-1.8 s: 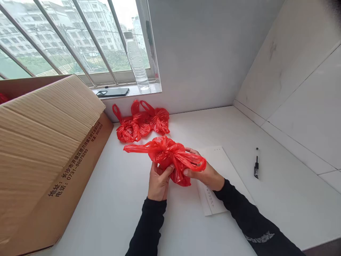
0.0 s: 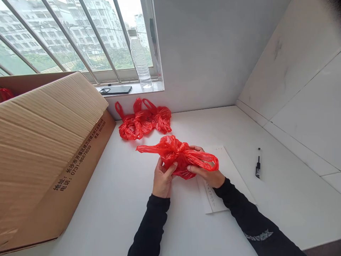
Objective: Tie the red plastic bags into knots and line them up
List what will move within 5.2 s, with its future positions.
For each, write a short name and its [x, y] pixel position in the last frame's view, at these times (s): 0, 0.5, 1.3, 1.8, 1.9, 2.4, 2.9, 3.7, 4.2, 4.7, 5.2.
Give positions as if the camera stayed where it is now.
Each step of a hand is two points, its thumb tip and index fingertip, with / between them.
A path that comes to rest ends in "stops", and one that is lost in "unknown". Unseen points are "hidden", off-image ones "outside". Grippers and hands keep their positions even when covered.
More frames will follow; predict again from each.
knotted red plastic bag: [176, 157] [175, 161] [182, 172] [180, 174] [180, 177] [168, 172] [168, 177] [178, 166] [173, 174] [176, 175] [125, 148]
left hand: [179, 163]/[172, 152] [173, 161]/[172, 157] [178, 162]/[178, 157] [175, 162]/[173, 161] [175, 163]/[174, 159] [152, 156]/[156, 155] [150, 154]/[160, 154] [170, 158]/[166, 151] [156, 154]/[160, 156] [175, 164]/[168, 161] [123, 142]/[114, 137]
right hand: [189, 168]/[189, 149] [214, 146]/[191, 153] [189, 163]/[186, 152] [190, 160]/[189, 148] [189, 162]/[187, 152] [181, 180]/[186, 174] [188, 163]/[189, 169] [189, 161]/[191, 157] [184, 175]/[179, 165] [195, 157]/[191, 155] [196, 156]/[191, 155]

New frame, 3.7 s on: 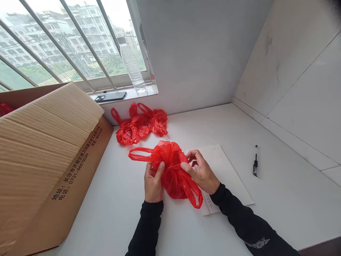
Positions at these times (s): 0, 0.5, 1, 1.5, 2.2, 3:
knotted red plastic bag: [173, 169] [168, 178] [172, 178] [121, 153] [121, 158] [123, 157]
left hand: [164, 162]/[160, 155] [151, 159]/[155, 160] [170, 167]/[164, 165] [119, 148]/[110, 144] [127, 149]/[123, 141] [123, 151]/[121, 147]
right hand: [182, 164]/[186, 159] [179, 178]/[174, 169] [189, 159]/[185, 157] [190, 158]/[185, 158] [186, 161]/[182, 162] [184, 162]/[181, 164]

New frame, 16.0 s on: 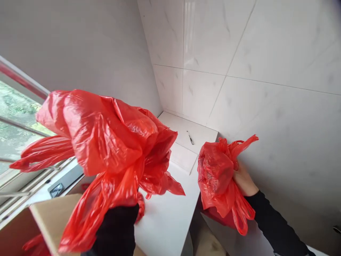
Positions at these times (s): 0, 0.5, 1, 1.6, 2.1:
bunch of red plastic bags: hidden hidden [149, 119] [151, 123] [152, 135]
bunch of red plastic bags: [220, 178] [173, 125] [164, 113] [170, 117] [170, 117]
right hand: [219, 166]/[220, 153] [173, 121]/[175, 117] [164, 117]/[164, 113] [195, 148]/[192, 145] [215, 222]/[211, 216]

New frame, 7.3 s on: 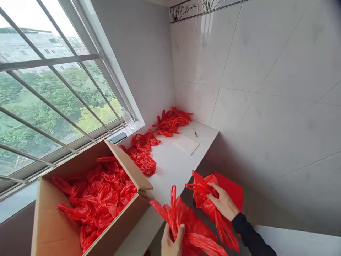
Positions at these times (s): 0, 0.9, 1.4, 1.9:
bunch of red plastic bags: [209, 199] [175, 114] [179, 115] [179, 115]
right hand: [209, 196]/[206, 188] [174, 112]/[173, 109] [189, 130]/[188, 127] [193, 132]/[191, 130]

